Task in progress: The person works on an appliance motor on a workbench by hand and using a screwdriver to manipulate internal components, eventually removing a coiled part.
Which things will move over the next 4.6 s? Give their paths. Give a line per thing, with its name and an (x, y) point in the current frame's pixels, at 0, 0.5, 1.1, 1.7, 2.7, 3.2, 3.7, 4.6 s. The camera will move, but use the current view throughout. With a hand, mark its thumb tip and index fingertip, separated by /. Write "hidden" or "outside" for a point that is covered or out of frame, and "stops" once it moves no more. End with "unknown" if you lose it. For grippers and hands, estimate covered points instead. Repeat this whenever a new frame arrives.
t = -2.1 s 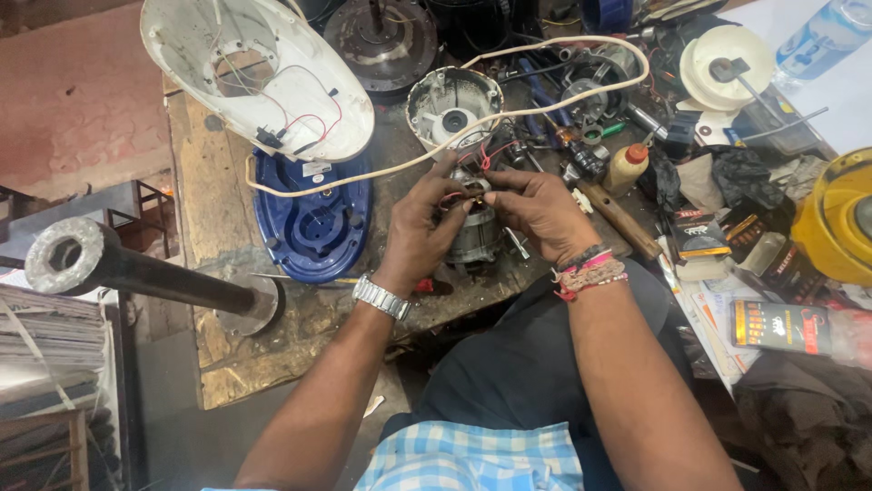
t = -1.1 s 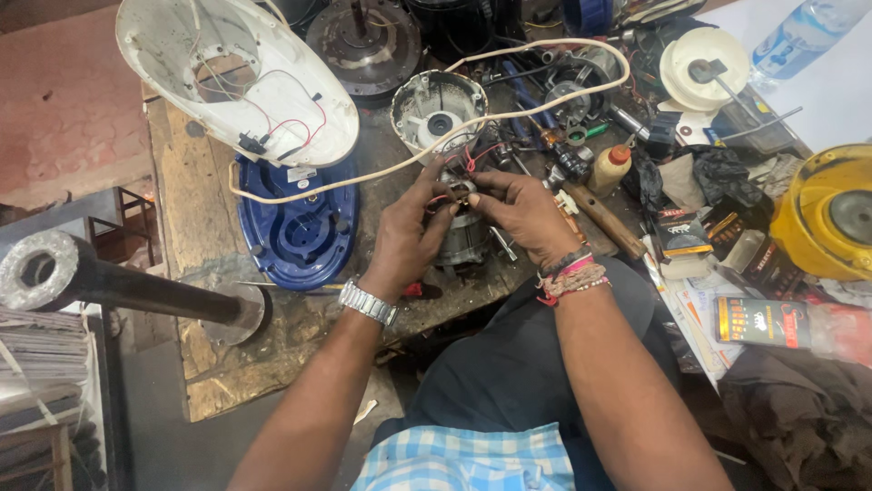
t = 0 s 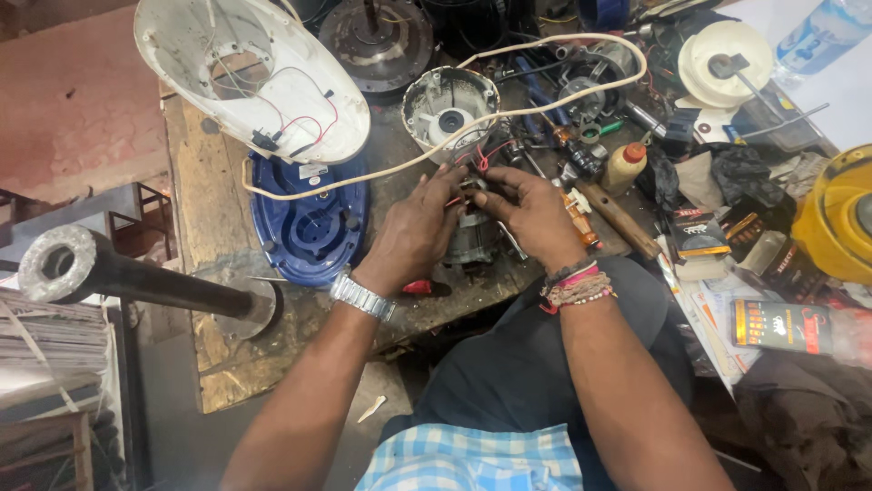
right hand: (478, 199)/(478, 177) (484, 211)/(494, 171) (473, 214)/(486, 190) (535, 177)/(536, 168) (491, 205)/(488, 188) stops

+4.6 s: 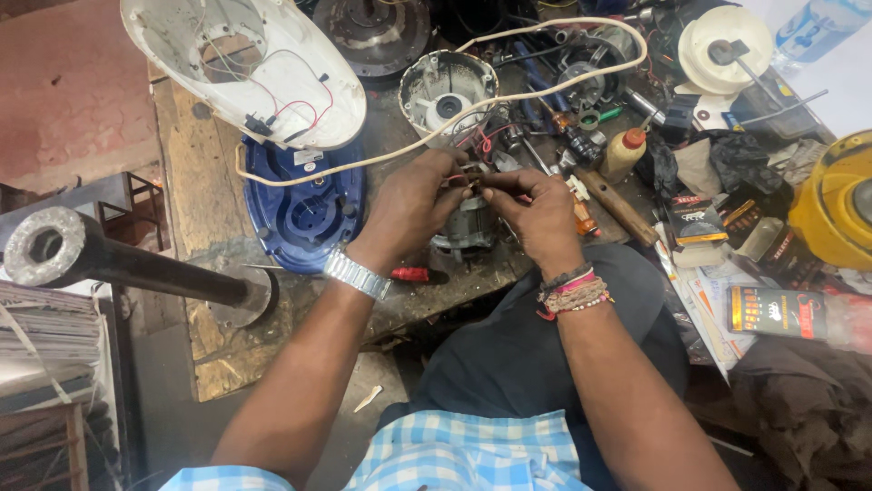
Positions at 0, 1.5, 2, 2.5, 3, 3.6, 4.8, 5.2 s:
small grey electric motor: (467, 214) (471, 219) (443, 194) (404, 195) (410, 196) (454, 193) stops
silver T-handle socket wrench: (510, 225) (510, 225) (510, 225) (510, 225) (510, 225) (510, 225) (502, 216) (521, 174)
left hand: (465, 193)/(460, 168) (468, 189)/(460, 168) (423, 159)/(411, 141) (365, 162)/(365, 148) (386, 201)/(379, 190) (455, 224)/(449, 154) (463, 225)/(441, 159) (465, 222)/(455, 160)
right hand: (487, 193)/(487, 179) (482, 199)/(484, 186) (472, 203)/(481, 176) (510, 186)/(513, 168) (428, 235)/(453, 180) (457, 233)/(465, 161) (522, 234)/(514, 219) (543, 198)/(539, 176)

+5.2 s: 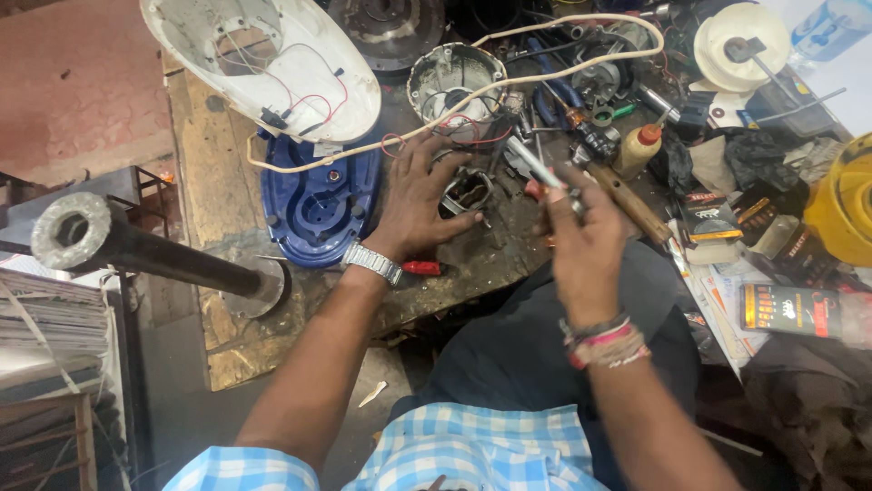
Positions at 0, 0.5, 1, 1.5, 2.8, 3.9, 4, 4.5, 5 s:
silver T-handle socket wrench: (545, 173) (493, 213) (491, 215) (505, 223) (487, 214) (500, 223) (499, 222) stops
left hand: (475, 219)/(465, 157) (472, 221)/(469, 158) (471, 219)/(465, 159) (484, 185)/(466, 164) (469, 177)/(468, 161) (472, 172)/(477, 158) stops
right hand: (555, 196)/(552, 174) (507, 216)/(496, 223) (485, 225)/(488, 214) (499, 243)/(499, 210) (476, 224)/(479, 230) (539, 214)/(523, 215) (534, 206)/(526, 206) (499, 236)/(501, 206) (513, 229)/(509, 217)

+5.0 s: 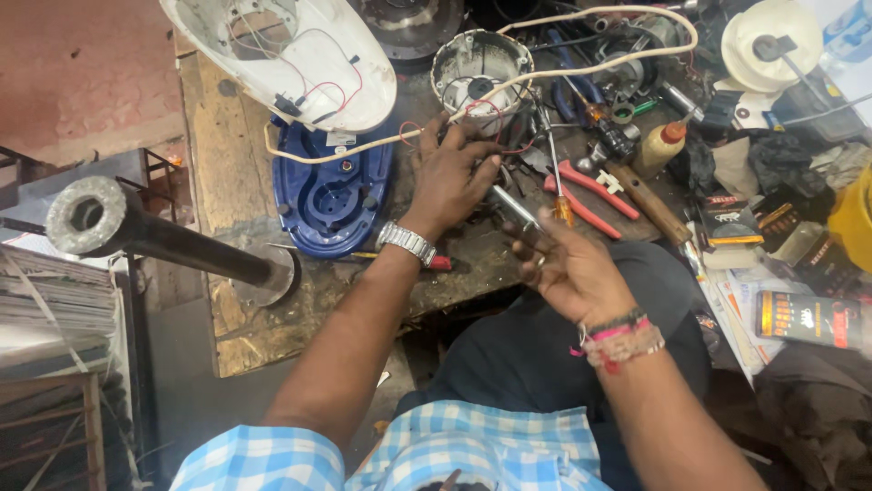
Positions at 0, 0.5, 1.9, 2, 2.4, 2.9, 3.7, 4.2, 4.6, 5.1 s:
right hand: (534, 225)/(529, 212) (556, 244)/(579, 203) (537, 215)/(529, 216) (535, 212)/(528, 217) (524, 224)/(516, 229) (508, 239)/(541, 184) (518, 225)/(552, 185) (543, 218)/(557, 189) (539, 232)/(545, 219) (544, 235)/(548, 207)

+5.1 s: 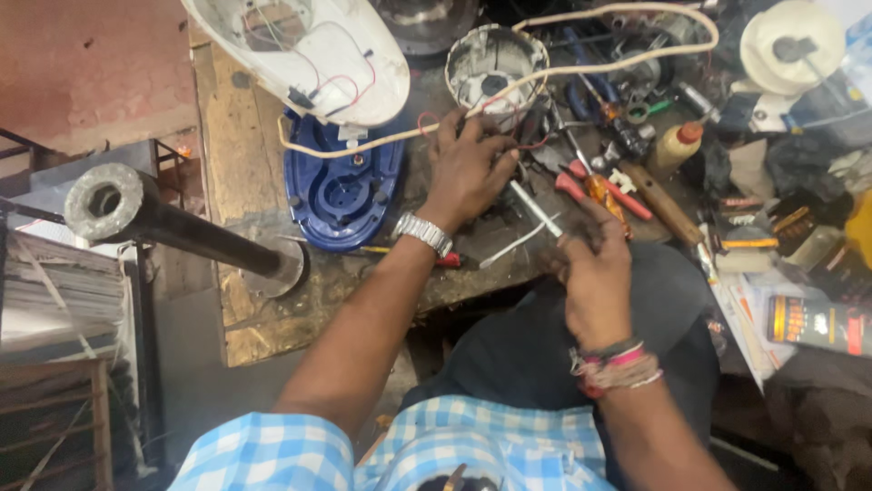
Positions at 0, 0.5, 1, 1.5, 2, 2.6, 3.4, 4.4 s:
small grey electric motor: (493, 155) (491, 159) (490, 158) (493, 158) (485, 151) (480, 135) stops
silver T-handle socket wrench: (537, 211) (532, 213) (532, 213) (534, 213) (521, 191) (519, 167) (523, 173) (529, 173)
left hand: (514, 158)/(511, 147) (512, 158)/(507, 147) (511, 159)/(507, 150) (513, 159)/(510, 148) (508, 150)/(502, 145) (502, 131)/(494, 127) (502, 129)/(494, 123) (503, 134)/(496, 130)
right hand: (557, 238)/(562, 209) (548, 240)/(535, 217) (562, 227)/(579, 200) (542, 241)/(560, 190) (527, 216)/(526, 185) (527, 168)/(535, 161) (537, 189)/(643, 126) (558, 195)/(547, 184)

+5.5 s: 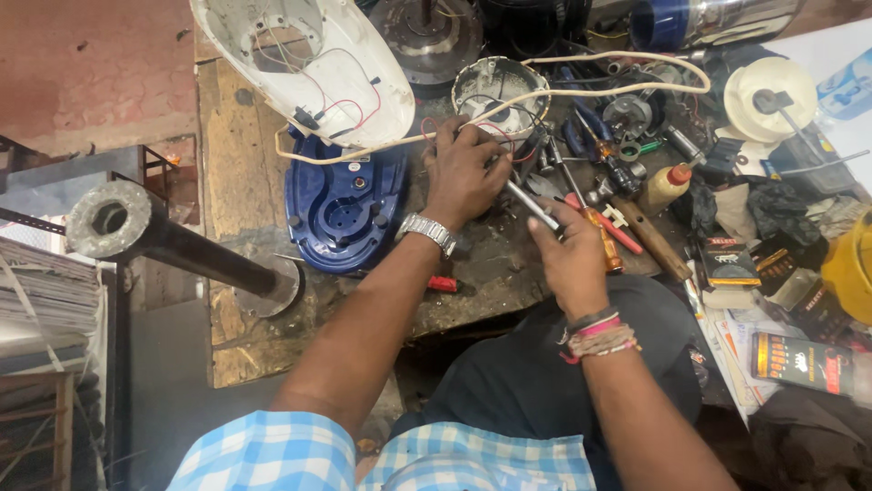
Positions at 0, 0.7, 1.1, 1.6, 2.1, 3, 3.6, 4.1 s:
silver T-handle socket wrench: (534, 207) (535, 209) (535, 206) (530, 204) (529, 203) (532, 203) (532, 200) (567, 217)
right hand: (537, 221)/(536, 202) (551, 234)/(556, 201) (544, 237)/(535, 214) (542, 224)/(537, 208) (541, 233)/(548, 207) (555, 216)/(588, 195) (540, 221)/(531, 208) (566, 238)/(564, 228)

